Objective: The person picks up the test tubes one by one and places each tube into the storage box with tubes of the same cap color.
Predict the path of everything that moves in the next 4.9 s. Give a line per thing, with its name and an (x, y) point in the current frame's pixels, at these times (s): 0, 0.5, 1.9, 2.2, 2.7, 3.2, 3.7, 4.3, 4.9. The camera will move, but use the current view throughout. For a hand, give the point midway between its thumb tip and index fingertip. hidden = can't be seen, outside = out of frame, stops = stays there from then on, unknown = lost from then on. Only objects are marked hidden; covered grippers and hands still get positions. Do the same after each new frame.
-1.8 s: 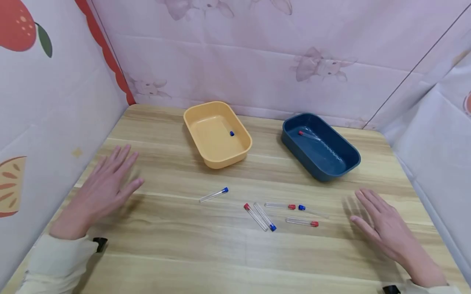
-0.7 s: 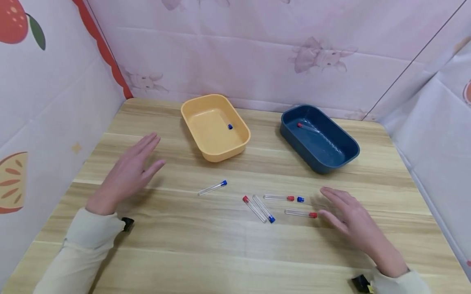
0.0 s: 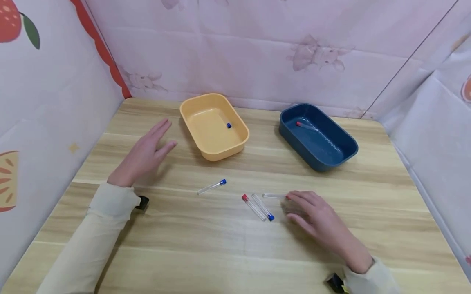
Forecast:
yellow plastic storage box: (214, 127) (214, 127) (214, 128) (214, 128) (212, 129) (209, 131) (206, 134) (202, 138) (202, 140)
blue-capped test tube: (263, 207) (263, 207) (263, 207) (262, 207) (262, 204) (261, 201) stops
left hand: (171, 132) (173, 116) (184, 107) (184, 109) (178, 112) (175, 115) (172, 119) (165, 124) (163, 129)
right hand: (284, 205) (271, 208) (265, 211) (264, 211) (264, 210) (261, 206) (257, 204) (256, 201) (257, 197)

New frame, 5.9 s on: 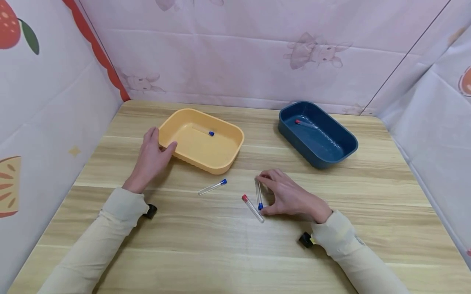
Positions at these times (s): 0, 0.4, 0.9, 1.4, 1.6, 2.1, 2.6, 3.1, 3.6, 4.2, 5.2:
blue-capped test tube: (258, 194) (258, 193) (258, 189) (261, 177) (260, 168) (246, 147) (227, 141) (214, 143) (203, 144) (198, 148) (199, 150)
left hand: (163, 134) (164, 134) (165, 138) (169, 143) (170, 144) (172, 148) stops
right hand: (254, 194) (253, 194) (253, 189) (256, 177) (255, 169) (241, 149) (223, 143) (210, 144) (199, 146) (194, 148) (199, 140)

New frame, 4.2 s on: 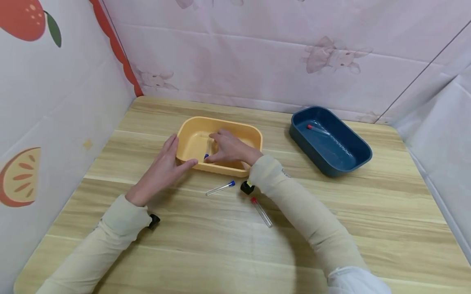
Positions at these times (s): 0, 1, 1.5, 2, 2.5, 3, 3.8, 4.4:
right hand: (204, 148) (210, 140) (228, 135) (244, 141) (253, 151) (252, 166) (228, 189) (224, 191)

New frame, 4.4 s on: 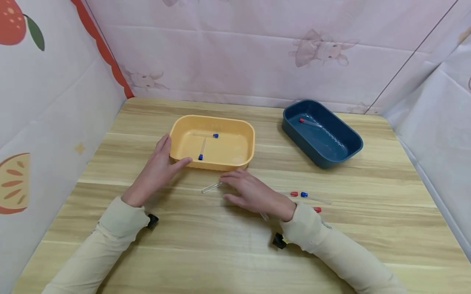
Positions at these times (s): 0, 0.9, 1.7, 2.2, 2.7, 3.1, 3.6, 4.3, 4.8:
blue-capped test tube: (215, 185) (216, 190) (214, 190) (214, 193) (215, 193) (215, 193) (215, 193) (212, 194) (214, 174)
right hand: (218, 188) (218, 191) (214, 200) (210, 198) (210, 196) (209, 195) (209, 196) (206, 196) (209, 178)

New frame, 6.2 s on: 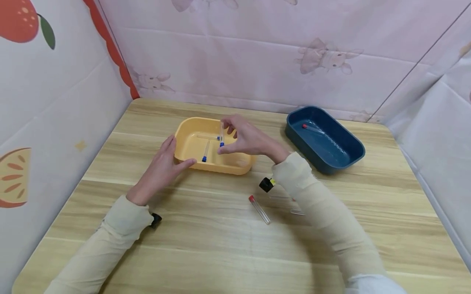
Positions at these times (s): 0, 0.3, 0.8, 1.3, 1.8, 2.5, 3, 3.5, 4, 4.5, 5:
blue-capped test tube: (222, 134) (219, 138) (217, 143) (215, 148) stops
right hand: (216, 139) (213, 140) (211, 147) (210, 149) (210, 150) (215, 144) (226, 137) (248, 138) (278, 150) (300, 165) (312, 181)

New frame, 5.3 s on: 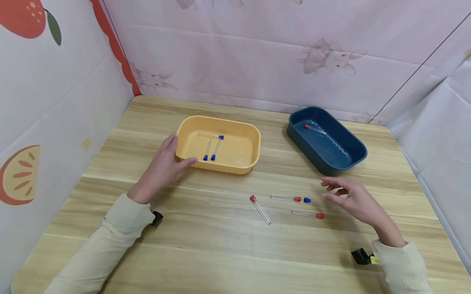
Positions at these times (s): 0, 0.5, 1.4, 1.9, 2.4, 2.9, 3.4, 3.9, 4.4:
blue-capped test tube: (319, 204) (319, 204) (316, 197) (313, 194) (314, 193) stops
right hand: (318, 189) (315, 198) (311, 197) (306, 194) stops

